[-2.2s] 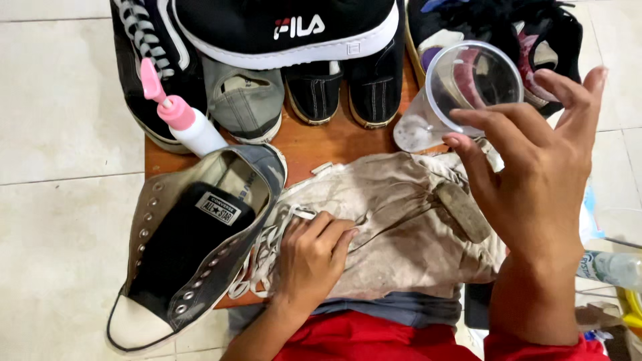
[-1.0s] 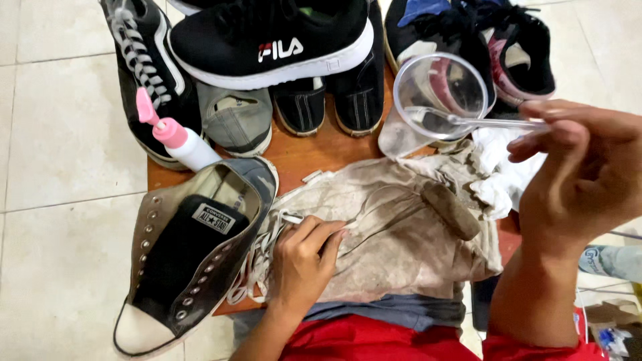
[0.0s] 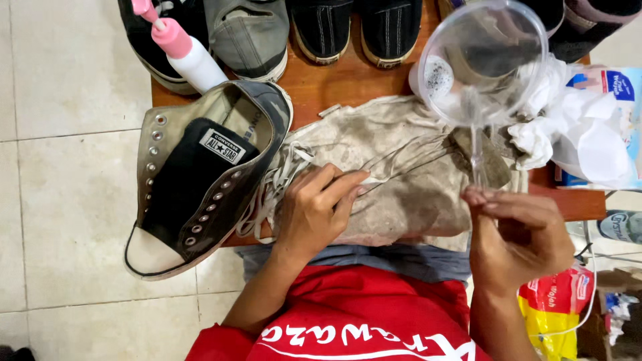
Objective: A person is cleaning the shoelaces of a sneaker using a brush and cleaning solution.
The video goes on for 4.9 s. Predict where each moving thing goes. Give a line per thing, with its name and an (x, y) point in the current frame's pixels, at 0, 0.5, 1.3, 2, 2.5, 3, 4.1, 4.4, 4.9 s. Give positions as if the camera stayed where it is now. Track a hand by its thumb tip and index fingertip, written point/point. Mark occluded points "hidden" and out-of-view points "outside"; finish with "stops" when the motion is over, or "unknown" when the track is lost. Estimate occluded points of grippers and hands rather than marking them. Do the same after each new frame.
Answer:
clear plastic toothbrush: (476, 155) (514, 102) (397, 190) (422, 175) (439, 176) (421, 184) (362, 94) (365, 90) (399, 188)
brown wooden shoe brush: (481, 160) (481, 160) (481, 160) (481, 160) (481, 160) (481, 160) (364, 90) (359, 82) (369, 80)
left hand: (354, 188)/(366, 176) (352, 178)/(357, 173) (350, 180)/(340, 187) (345, 177)/(335, 188) (344, 176)/(335, 185) (351, 180)/(350, 183) (349, 181)/(353, 182) (350, 181)/(355, 182) (351, 185)/(350, 194)
right hand: (469, 185)/(492, 214) (523, 151)/(550, 185) (428, 216)/(409, 196) (422, 204)/(425, 190) (465, 192)/(455, 178) (434, 218)/(417, 191) (401, 114)/(367, 88) (386, 96)/(370, 84) (421, 219)/(406, 195)

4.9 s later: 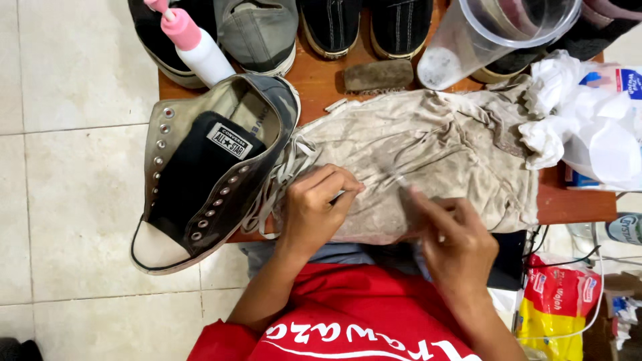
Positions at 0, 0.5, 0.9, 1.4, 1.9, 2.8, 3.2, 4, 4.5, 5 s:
clear plastic toothbrush: (406, 187) (455, 161) (420, 179) (416, 180) (450, 161) (394, 177) (425, 161) (438, 160) (403, 141) (405, 170)
left hand: (358, 182)/(357, 192) (356, 180)/(351, 187) (364, 178)/(364, 174) (357, 180)/(358, 179) (360, 176)/(358, 171) (348, 175)/(347, 172) (346, 168)/(342, 170) (347, 166)/(346, 164) (363, 171)/(359, 165) (354, 172)/(355, 171)
right hand: (427, 218)/(414, 194) (465, 187)/(461, 168) (436, 191)/(440, 179) (429, 222)/(419, 189) (465, 187)/(459, 165) (419, 213)/(401, 184) (431, 193)/(428, 170) (455, 184)/(447, 158) (410, 153)/(405, 143) (418, 197)/(409, 175)

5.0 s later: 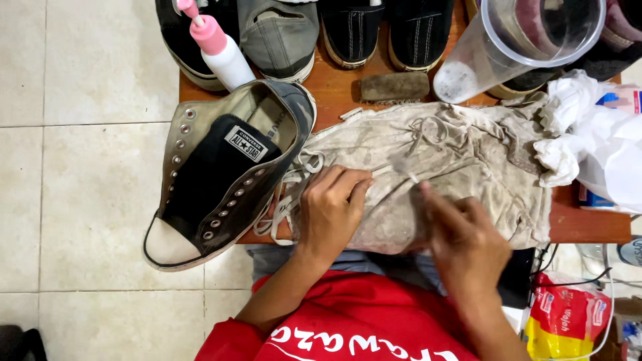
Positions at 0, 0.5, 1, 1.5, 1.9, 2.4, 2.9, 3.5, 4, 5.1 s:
clear plastic toothbrush: (416, 180) (438, 172) (411, 181) (454, 163) (432, 179) (417, 177) (450, 168) (391, 167) (412, 154) (453, 173)
left hand: (366, 179)/(368, 179) (361, 180)/(372, 184) (357, 184)/(370, 176) (359, 181)/(361, 183) (367, 180)/(366, 179) (359, 180)/(359, 180) (359, 178)/(361, 182) (363, 180)/(368, 189) (364, 179)/(370, 178) (354, 192)/(351, 199)
right hand: (428, 208)/(421, 186) (457, 191)/(453, 171) (420, 209)/(412, 187) (469, 188)/(464, 166) (452, 196)/(449, 171) (423, 209)/(417, 185) (463, 188)/(461, 164) (382, 182)/(387, 163) (427, 162)/(422, 161) (464, 212)/(455, 180)

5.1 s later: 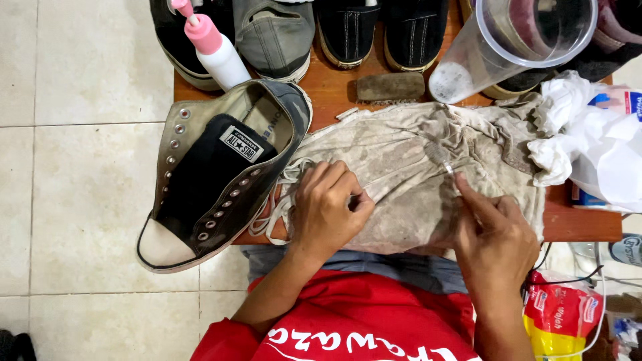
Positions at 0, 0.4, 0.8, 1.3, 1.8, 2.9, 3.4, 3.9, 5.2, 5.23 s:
clear plastic toothbrush: (452, 173) (440, 178) (434, 185) (408, 195) (440, 186) (455, 177) (393, 204) (446, 174) (505, 32) (506, 27)
left hand: (354, 192)/(351, 199) (353, 191)/(352, 202) (356, 190)/(352, 199) (358, 188)/(354, 195) (354, 189)/(351, 198) (360, 194)/(356, 199) (359, 191)/(356, 197) (358, 189)/(355, 194) (366, 183)/(359, 189) (366, 183)/(359, 189)
right hand: (463, 213)/(454, 181) (449, 209)/(446, 186) (450, 210)/(448, 185) (425, 217)/(419, 190) (445, 214)/(444, 191) (458, 205)/(455, 189) (424, 221)/(415, 204) (448, 204)/(444, 186) (528, 33)/(498, 36) (522, 32)/(495, 34)

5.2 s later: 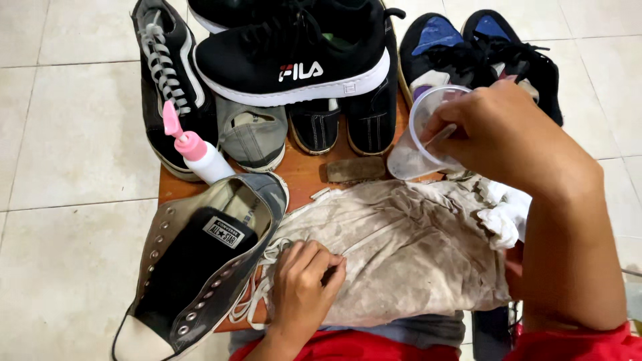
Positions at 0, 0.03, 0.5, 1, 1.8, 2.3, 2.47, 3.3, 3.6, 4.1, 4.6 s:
clear plastic toothbrush: (439, 135) (440, 132) (442, 127) (471, 138) (524, 157) (493, 172) (509, 185) (386, 277) (412, 256) (376, 272) (412, 248)
white shoelace: (265, 276) (264, 276) (262, 274) (263, 272) (263, 282) (263, 286) (261, 285) (265, 286) (262, 293) stops
left hand: (342, 260)/(336, 267) (342, 260)/(336, 268) (342, 258)/(335, 269) (340, 259)/(334, 269) (340, 259)/(339, 263) (340, 266)/(345, 263) (334, 265)/(343, 258) (339, 268)/(343, 263) (339, 269)/(339, 265) (334, 265)/(333, 261) (335, 266)/(333, 255)
right hand: (457, 137)/(435, 137) (452, 136)/(433, 136) (442, 138)/(424, 145) (452, 125)/(431, 132) (566, 184)/(565, 186) (496, 207)/(512, 217) (521, 238)/(532, 250) (429, 310)/(413, 279) (436, 287)/(424, 267) (416, 314)/(389, 281) (436, 293)/(418, 263)

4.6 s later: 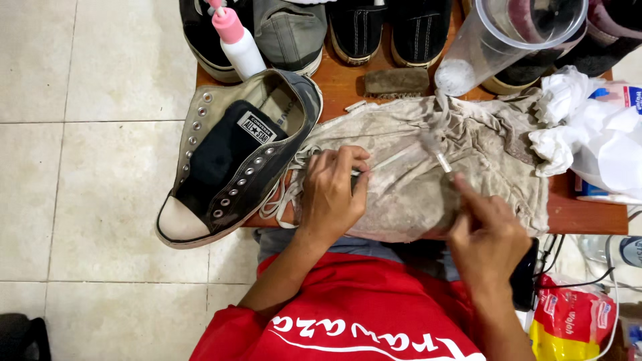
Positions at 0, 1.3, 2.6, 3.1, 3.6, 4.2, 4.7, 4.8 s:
clear plastic toothbrush: (446, 165) (459, 164) (468, 159) (398, 160) (434, 139) (442, 188) (432, 189) (459, 173)
white shoelace: (291, 188) (292, 187) (298, 187) (311, 177) (295, 187) stops
left hand: (364, 173)/(364, 159) (368, 167)/(365, 154) (379, 172)/(384, 170) (391, 176)/(390, 172) (373, 172)/(375, 171) (369, 170)/(367, 175) stops
right hand: (466, 214)/(452, 179) (481, 203)/(469, 177) (478, 195)/(470, 173) (397, 163)/(403, 166) (429, 163)/(448, 140) (463, 210)/(467, 195) (444, 215)/(437, 193) (472, 200)/(470, 182)

